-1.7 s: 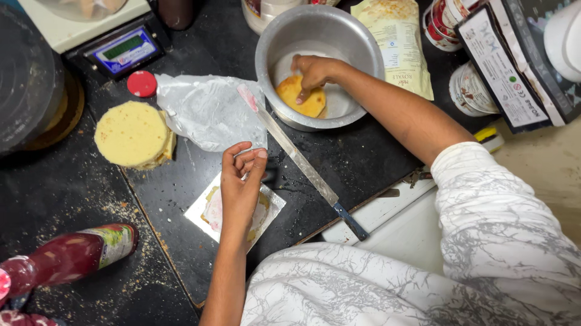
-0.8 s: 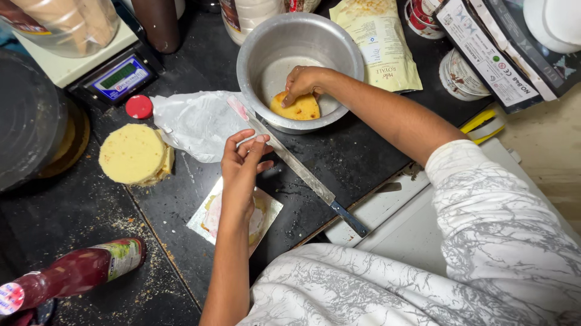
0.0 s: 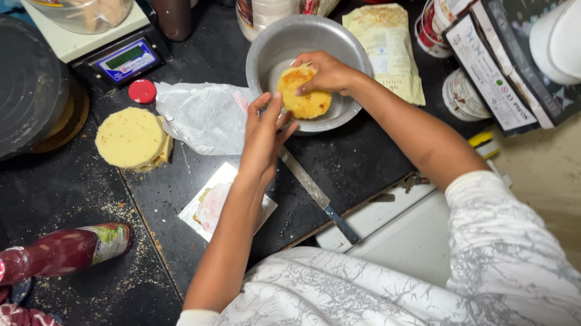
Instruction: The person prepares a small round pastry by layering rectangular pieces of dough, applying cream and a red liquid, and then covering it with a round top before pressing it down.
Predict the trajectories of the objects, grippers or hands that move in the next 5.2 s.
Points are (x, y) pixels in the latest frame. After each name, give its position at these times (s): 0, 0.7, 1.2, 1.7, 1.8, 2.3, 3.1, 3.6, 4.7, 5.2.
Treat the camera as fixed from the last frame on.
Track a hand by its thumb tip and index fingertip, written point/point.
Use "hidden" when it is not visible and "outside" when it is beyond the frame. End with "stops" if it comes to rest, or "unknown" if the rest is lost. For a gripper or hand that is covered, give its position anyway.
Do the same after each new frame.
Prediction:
round golden sponge cake layer: (304, 92) (307, 56) (303, 54) (306, 56) (311, 55) (339, 23) (358, 33) (307, 91) (237, 208) (238, 206)
left hand: (275, 98)/(270, 95) (270, 45)/(302, 28) (265, 40)/(297, 27) (272, 34)/(303, 27) (279, 30)/(306, 27) (327, 10)/outside (347, 19)/(324, 14) (280, 106)/(268, 94) (226, 220)/(203, 208) (215, 209)/(208, 196)
right hand: (299, 98)/(291, 75) (343, 20)/(326, 17) (329, 60)/(323, 43) (331, 63)/(322, 44) (343, 41)/(327, 31) (342, 4)/outside (358, 16)/(329, 22) (340, 65)/(304, 53) (253, 180)/(245, 171) (245, 185)/(238, 173)

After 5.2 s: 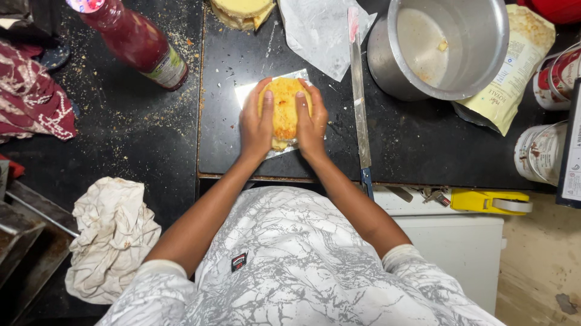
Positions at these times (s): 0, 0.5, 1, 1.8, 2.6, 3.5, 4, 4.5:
round golden sponge cake layer: (284, 109) (285, 103) (288, 100) (291, 105) (294, 100) (287, 97) (261, 102) (268, 102)
long knife with blue handle: (360, 109) (360, 109) (360, 109) (360, 109) (360, 109) (358, 94) (331, 156) (354, 139)
white plastic piping bag: (322, 32) (322, 32) (322, 32) (322, 32) (322, 32) (322, 32) (282, 61) (317, 41)
left hand: (267, 95)/(265, 80) (270, 89)/(264, 73) (260, 74)/(275, 68) (273, 67)/(296, 75) (272, 71)/(285, 62) (298, 132)/(255, 68) (292, 130)/(238, 74) (285, 22)/outside
right hand: (304, 94)/(303, 80) (303, 92)/(302, 76) (294, 118)/(307, 72) (276, 151)/(282, 142) (313, 136)/(330, 108) (354, 96)/(358, 89) (333, 169)/(332, 156) (364, 143)/(354, 128)

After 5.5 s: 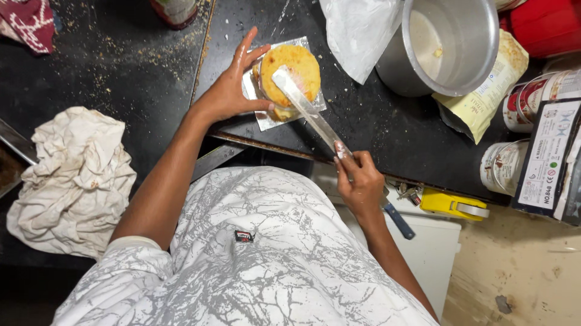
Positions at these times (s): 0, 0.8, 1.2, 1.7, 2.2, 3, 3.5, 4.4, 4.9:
round golden sponge cake layer: (290, 75) (290, 75) (290, 75) (290, 75) (290, 75) (301, 84) (310, 74) (296, 70) (298, 66)
long knife with blue handle: (338, 148) (354, 52) (343, 53) (343, 56) (348, 64) (393, 84) (358, 80) stops
small scrap of sponge cake: hidden (276, 115) (276, 115) (276, 115) (287, 114) (338, 114) stops
left hand: (272, 112)/(252, 28) (248, 72)/(239, 20) (245, 89)/(236, 44) (247, 98)/(238, 60) (257, 102)/(246, 57) (296, 105)/(272, 34) (292, 35)/(311, 44) (262, 71)/(263, 63) (291, 63)/(272, 40)
right hand: (343, 159)/(345, 149) (336, 87)/(310, 78) (334, 81)/(318, 73) (338, 77)/(326, 74) (356, 86)/(347, 77) (397, 104)/(406, 82) (337, 63)/(330, 54) (334, 44)/(329, 46) (307, 62)/(308, 47)

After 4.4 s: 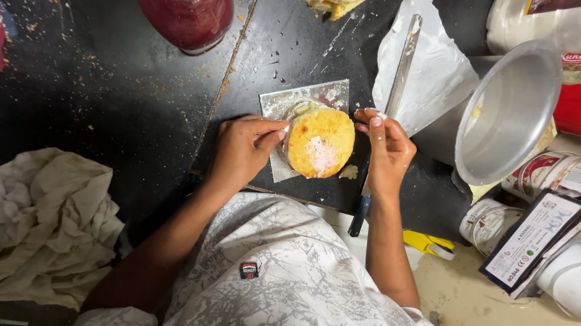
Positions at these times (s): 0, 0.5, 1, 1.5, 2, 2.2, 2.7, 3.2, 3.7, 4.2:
round golden sponge cake layer: (320, 142) (325, 137) (321, 138) (326, 134) (321, 138) (323, 141) (321, 150) (326, 127) (325, 130) (319, 123)
square silver cake board with creamed cake base: (307, 130) (307, 130) (307, 130) (307, 130) (307, 130) (307, 130) (307, 130) (314, 121) (315, 133) (312, 130)
left hand: (280, 132)/(283, 119) (319, 147)/(303, 104) (323, 128)/(317, 102) (309, 145)/(300, 109) (306, 149)/(297, 111) (306, 149)/(297, 115) (309, 171)/(312, 128) (327, 125)/(325, 97) (315, 110)/(320, 87) (275, 118)/(269, 91)
right hand: (375, 119)/(367, 112) (336, 131)/(343, 106) (334, 92)/(339, 84) (319, 98)/(318, 95) (309, 126)/(315, 103) (308, 129)/(312, 104) (335, 146)/(336, 117) (348, 119)/(344, 98) (361, 129)/(353, 104) (374, 126)/(362, 107)

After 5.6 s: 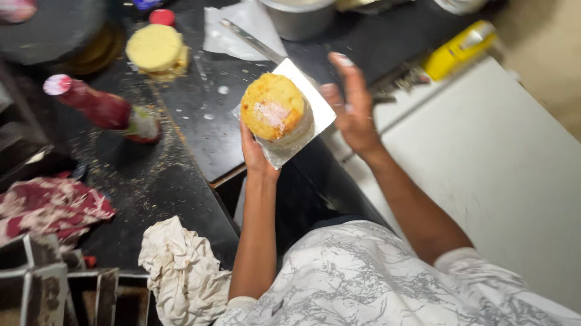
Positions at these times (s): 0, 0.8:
round golden sponge cake layer: (272, 107) (288, 152)
square silver cake board with creamed cake base: (284, 114) (298, 159)
left hand: (241, 117)/(262, 100) (256, 152)/(282, 141)
right hand: (328, 96)/(336, 66) (381, 238)/(383, 211)

